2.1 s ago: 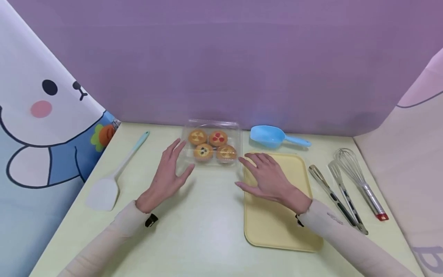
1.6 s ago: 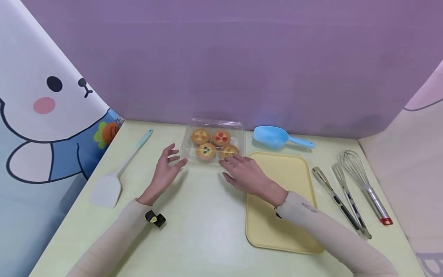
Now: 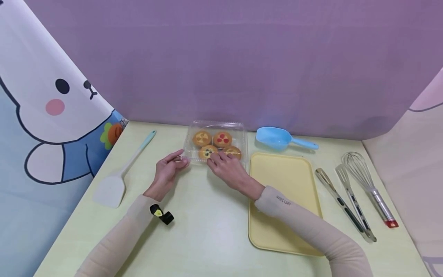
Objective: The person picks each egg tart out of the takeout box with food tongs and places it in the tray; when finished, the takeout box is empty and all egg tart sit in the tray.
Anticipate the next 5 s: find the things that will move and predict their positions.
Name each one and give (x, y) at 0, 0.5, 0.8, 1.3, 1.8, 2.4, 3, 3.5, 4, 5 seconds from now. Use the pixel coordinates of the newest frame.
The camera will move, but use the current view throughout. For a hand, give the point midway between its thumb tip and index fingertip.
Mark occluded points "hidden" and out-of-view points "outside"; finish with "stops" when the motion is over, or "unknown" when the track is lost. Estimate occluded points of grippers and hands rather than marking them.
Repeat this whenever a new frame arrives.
clear plastic takeout box: (216, 144) (216, 144) (216, 143) (217, 143) (216, 144) (217, 148) (216, 159) (216, 164) (215, 167) (215, 168)
egg tart with dark blueberries: (208, 153) (208, 153) (208, 153) (208, 153) (208, 153) (209, 165) (206, 184) (204, 190) stops
egg tart with yellow fruit: (202, 139) (202, 139) (202, 139) (202, 139) (202, 139) (202, 149) (199, 165) (198, 170) stops
egg tart with red fruit: (222, 140) (222, 140) (222, 140) (222, 140) (222, 140) (224, 150) (222, 166) (221, 171) stops
left hand: (183, 155) (182, 156) (181, 152) (183, 140) (185, 141) (184, 149) (181, 165) (178, 171) stops
right hand: (213, 159) (212, 157) (219, 153) (238, 147) (244, 141) (249, 125) (249, 121) (248, 122) (246, 129) (246, 135)

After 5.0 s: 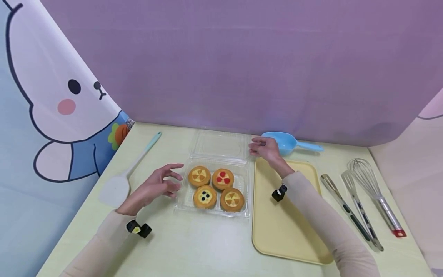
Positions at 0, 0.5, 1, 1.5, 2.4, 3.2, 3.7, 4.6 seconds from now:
metal food tongs: (354, 210) (354, 210) (354, 210) (354, 210) (354, 210) (336, 196) (331, 189) (289, 173)
right hand: (250, 143) (251, 146) (260, 154) (302, 171) (348, 195) (345, 191) (342, 186) (284, 173)

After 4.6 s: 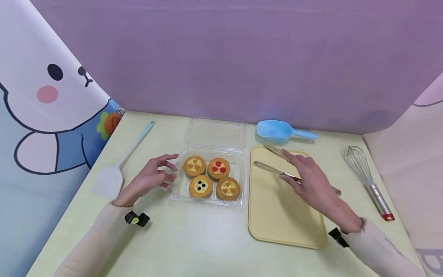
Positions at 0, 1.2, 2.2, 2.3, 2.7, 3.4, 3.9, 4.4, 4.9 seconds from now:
metal food tongs: (296, 168) (238, 168) (224, 165) (223, 164) (223, 164) (223, 163) (229, 163) (251, 159) (288, 149)
egg tart with dark blueberries: (201, 187) (201, 187) (202, 187) (202, 187) (201, 188) (201, 186) (200, 179) (218, 167) (248, 150)
right hand: (280, 164) (221, 177) (214, 173) (214, 173) (213, 174) (211, 172) (216, 168) (235, 163) (267, 151)

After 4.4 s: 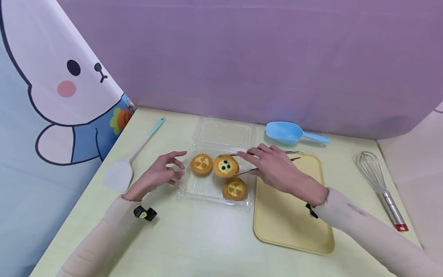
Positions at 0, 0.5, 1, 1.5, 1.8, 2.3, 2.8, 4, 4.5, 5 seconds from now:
metal food tongs: (260, 162) (299, 154) (317, 156) (309, 159) (309, 159) (308, 159) (309, 159) (282, 162) (251, 166) (235, 164)
egg tart with dark blueberries: (226, 166) (257, 151) (278, 151) (273, 156) stops
right hand: (243, 164) (276, 153) (296, 154) (291, 158) (291, 158) (290, 158) (290, 158) (263, 160) (232, 167) (217, 165)

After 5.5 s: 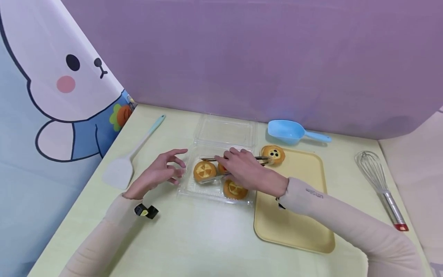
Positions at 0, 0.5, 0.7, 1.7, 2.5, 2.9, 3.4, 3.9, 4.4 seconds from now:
metal food tongs: (235, 165) (233, 169) (234, 169) (249, 169) (298, 164) (321, 166) (344, 173) stops
egg tart with yellow fruit: (205, 172) (205, 176) (206, 176) (214, 171) (261, 157) (285, 158) (306, 160) (310, 162) (311, 163)
right hand: (218, 169) (215, 172) (216, 173) (228, 171) (276, 160) (301, 162) (321, 167) (324, 168) (325, 168)

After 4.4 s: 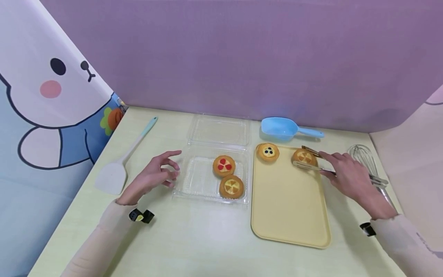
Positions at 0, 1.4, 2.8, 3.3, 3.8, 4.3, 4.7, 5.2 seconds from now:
metal food tongs: (339, 168) (340, 169) (266, 164) (258, 164) (253, 164) (251, 164) (246, 165) (240, 163)
egg tart with red fruit: (224, 165) (224, 165) (224, 165) (224, 165) (219, 166) (219, 165) (213, 167) (211, 168)
right hand: (319, 163) (320, 163) (246, 165) (239, 165) (234, 164) (233, 165) (226, 166) (222, 166)

